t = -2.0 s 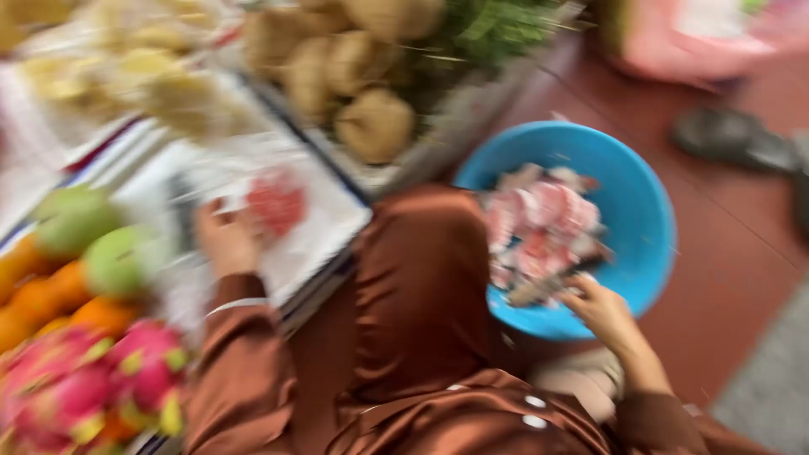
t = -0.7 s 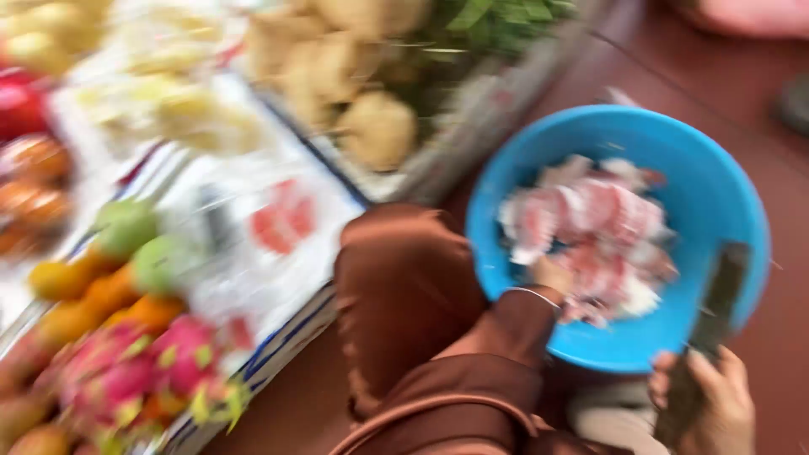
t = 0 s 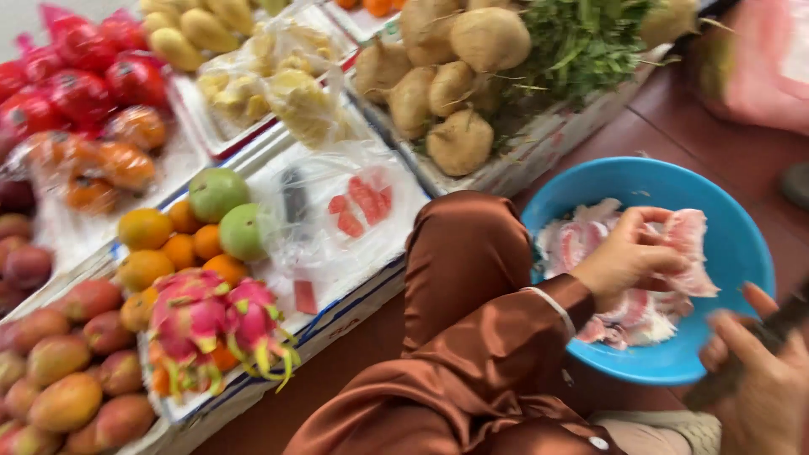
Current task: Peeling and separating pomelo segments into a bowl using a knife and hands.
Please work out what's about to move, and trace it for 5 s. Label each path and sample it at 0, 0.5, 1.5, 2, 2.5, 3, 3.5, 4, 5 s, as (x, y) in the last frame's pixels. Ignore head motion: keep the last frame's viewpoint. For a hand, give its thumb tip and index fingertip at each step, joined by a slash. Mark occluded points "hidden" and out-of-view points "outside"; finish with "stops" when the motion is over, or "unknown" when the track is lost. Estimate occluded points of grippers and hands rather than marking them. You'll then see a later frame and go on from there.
knife with dark blade and wooden handle: (752, 348) (696, 290) (704, 334) (706, 329) (716, 332) (735, 293) (644, 357) (644, 364) (657, 354)
pink pomelo segment: (686, 253) (659, 301) (690, 321) (680, 325) (682, 332) (664, 298) (647, 283) (656, 285) (675, 314)
left hand: (678, 263)/(672, 220) (641, 308)/(647, 258) (317, 211)/(307, 214) (324, 202)/(310, 207) (311, 194)/(305, 184) (663, 264)/(674, 273) (652, 258)/(654, 264) (655, 257)/(658, 267) (690, 289)/(678, 302)
right hand: (728, 328)/(753, 292) (675, 304)/(669, 258) (701, 319)/(705, 279) (693, 327)/(695, 289) (697, 334)/(702, 300) (680, 302)/(720, 271) (641, 395)/(666, 347) (646, 391)/(667, 353) (650, 373)/(689, 334)

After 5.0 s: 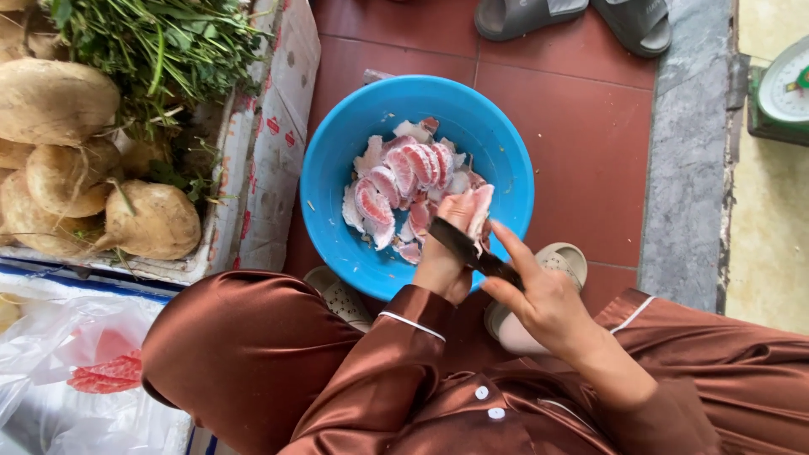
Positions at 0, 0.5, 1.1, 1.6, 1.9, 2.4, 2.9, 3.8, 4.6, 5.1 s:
knife with dark blade and wooden handle: (484, 259) (495, 256) (490, 239) (486, 233) (523, 239) (541, 237) (482, 248) stops
pink pomelo segment: (475, 215) (465, 213) (473, 223) (491, 233) (486, 245) (492, 230) (453, 224) (450, 218) (481, 209) (541, 200)
left hand: (470, 187)/(472, 201) (451, 186)/(456, 202) (492, 194)/(490, 210) (491, 202)/(499, 187) (494, 214)/(500, 197) (526, 245)/(510, 224) (426, 187)/(462, 189) (438, 188)/(451, 187) (445, 188)/(438, 159) (406, 250)/(401, 221)
right hand: (487, 284)/(495, 223) (497, 286)/(506, 228) (493, 278)/(507, 213) (498, 265)/(501, 215) (554, 227)/(531, 202) (567, 230)/(538, 203) (465, 239)/(480, 214) (463, 209)/(460, 205) (506, 199)/(500, 200) (582, 189)/(573, 190)

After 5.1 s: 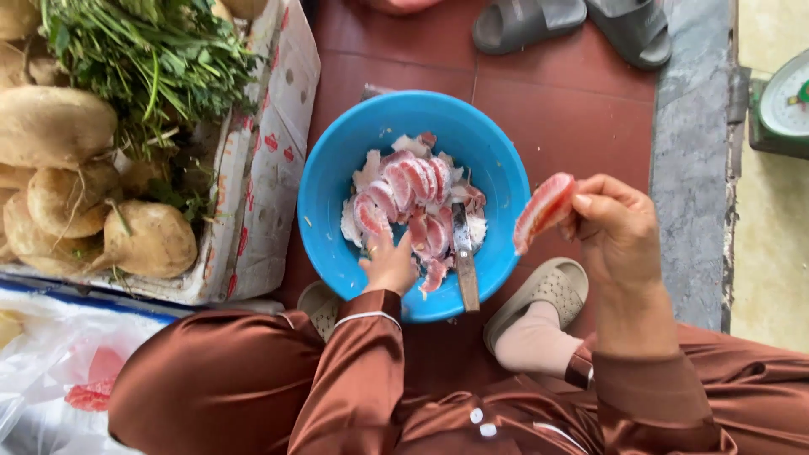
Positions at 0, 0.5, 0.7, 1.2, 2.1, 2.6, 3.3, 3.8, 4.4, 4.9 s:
pink pomelo segment: (544, 211) (472, 220) (466, 223) (431, 207) (444, 207) stops
left hand: (413, 261)/(408, 233) (483, 218)/(486, 198) (467, 208)/(483, 214) (411, 191)/(428, 166) (431, 195)/(439, 179) (436, 193)/(444, 184) (415, 189)/(431, 191) (422, 189)/(438, 189) (441, 195)/(448, 179) (417, 194)/(446, 187)
right hand: (584, 200)/(575, 201) (491, 225)/(486, 229) (491, 223)/(484, 230) (502, 216)/(487, 232) (462, 234)/(452, 226) (461, 233)/(455, 231) (461, 233)/(458, 236) (460, 229)/(454, 231) (467, 232)/(464, 235) (475, 240)/(470, 242)

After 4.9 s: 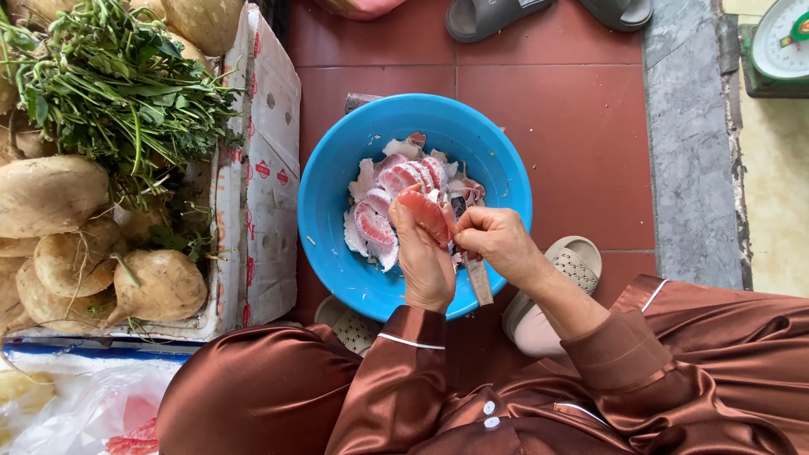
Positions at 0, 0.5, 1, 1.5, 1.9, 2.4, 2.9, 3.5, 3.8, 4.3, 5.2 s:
pink pomelo segment: (425, 217) (425, 220) (437, 227) (427, 226) (448, 205) (454, 222) (458, 220) (462, 222) (463, 221) (465, 232) (469, 236)
left hand: (392, 205)/(420, 193) (394, 199)/(417, 186) (417, 195)/(432, 198) (411, 202)/(429, 187) (432, 200)/(417, 200) (442, 212)/(438, 197) (454, 215)/(446, 199) (464, 221)/(450, 203) (464, 222)/(453, 205) (451, 214)/(459, 200) (465, 217)/(472, 208)
right hand: (460, 239)/(455, 243) (448, 240)/(455, 239) (461, 218)/(466, 221) (458, 272)/(470, 255) (470, 214)/(476, 180) (475, 196)/(476, 185) (481, 192)/(477, 194) (487, 189)/(483, 201) (492, 189)/(486, 203) (497, 220)/(495, 220) (501, 219)/(495, 218)

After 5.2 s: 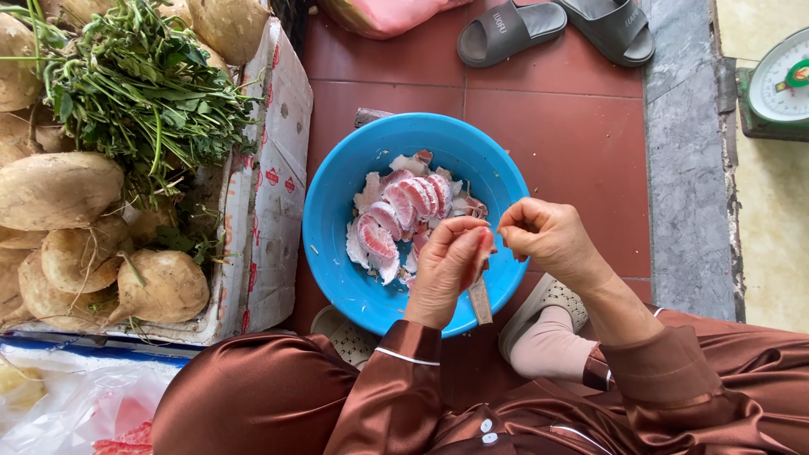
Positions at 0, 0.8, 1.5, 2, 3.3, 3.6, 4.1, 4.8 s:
pink pomelo segment: (478, 250) (475, 242) (440, 231) (437, 231) (450, 236) (452, 233) (438, 237) (406, 229)
left hand: (475, 231)/(481, 223) (482, 236)/(486, 216) (419, 211)/(441, 193) (421, 212)/(422, 198) (442, 214)/(446, 206) (455, 215)/(452, 204) (423, 211)/(428, 204) (370, 211)/(391, 191)
right hand: (508, 235)/(503, 234) (494, 240)/(492, 239) (495, 228)/(489, 235) (448, 265)/(449, 264) (493, 208)/(493, 209) (486, 229)/(478, 177) (474, 233)/(476, 230) (450, 284)/(444, 266)

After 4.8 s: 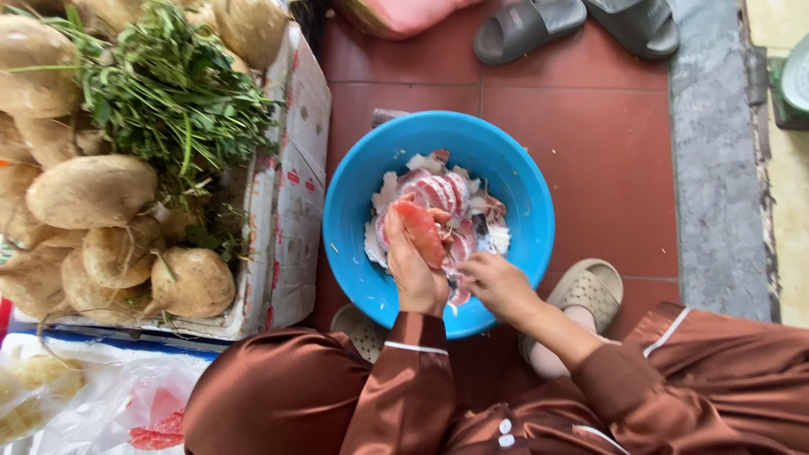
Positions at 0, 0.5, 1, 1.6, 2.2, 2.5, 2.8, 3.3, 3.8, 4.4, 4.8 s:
pink pomelo segment: (421, 231) (430, 230) (443, 234) (430, 235) (441, 237) (440, 237) (426, 228) (439, 217) (444, 232) (451, 233) (454, 233)
left hand: (386, 214)/(406, 194) (405, 207)/(418, 195) (423, 210)/(433, 204) (403, 210)/(421, 205) (419, 210)/(431, 204) (419, 210)/(434, 207) (390, 214)/(421, 198) (408, 218)/(425, 196) (428, 218)/(428, 208) (437, 220)/(436, 210) (442, 218)/(439, 211)
right hand: (465, 287)/(459, 268) (469, 232)/(471, 210) (458, 240)/(460, 247) (448, 299)/(465, 275) (456, 233)/(456, 232) (488, 205)/(488, 209) (475, 299)/(454, 288) (448, 230)/(451, 223) (457, 233)/(455, 224) (471, 231)/(462, 225) (472, 231)/(463, 226)

